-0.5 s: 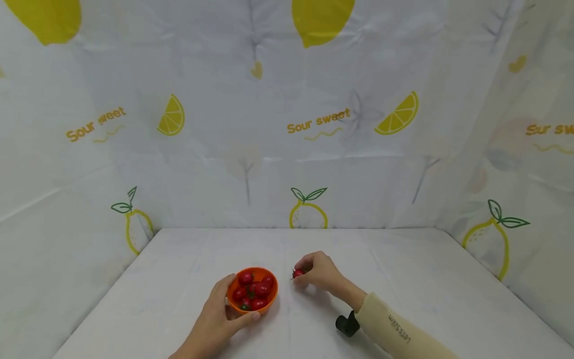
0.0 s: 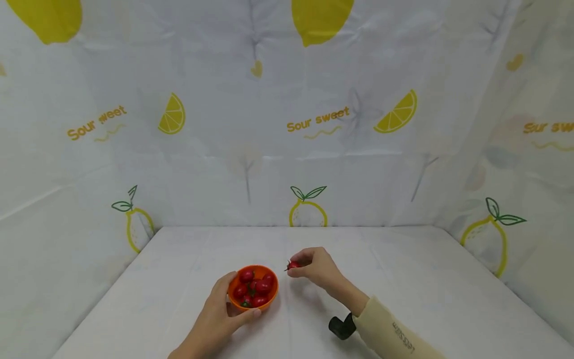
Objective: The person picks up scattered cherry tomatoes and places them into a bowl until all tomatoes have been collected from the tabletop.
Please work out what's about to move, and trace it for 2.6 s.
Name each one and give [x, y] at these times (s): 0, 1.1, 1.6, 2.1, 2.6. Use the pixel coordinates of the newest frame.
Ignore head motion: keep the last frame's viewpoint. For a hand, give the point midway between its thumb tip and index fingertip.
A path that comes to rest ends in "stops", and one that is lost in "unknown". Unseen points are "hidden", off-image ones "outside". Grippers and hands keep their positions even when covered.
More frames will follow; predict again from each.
red cherry tomato: [293, 266] [263, 264] [257, 272] [255, 276] [255, 278]
right hand: [295, 269] [264, 266] [258, 273] [255, 278] [255, 279]

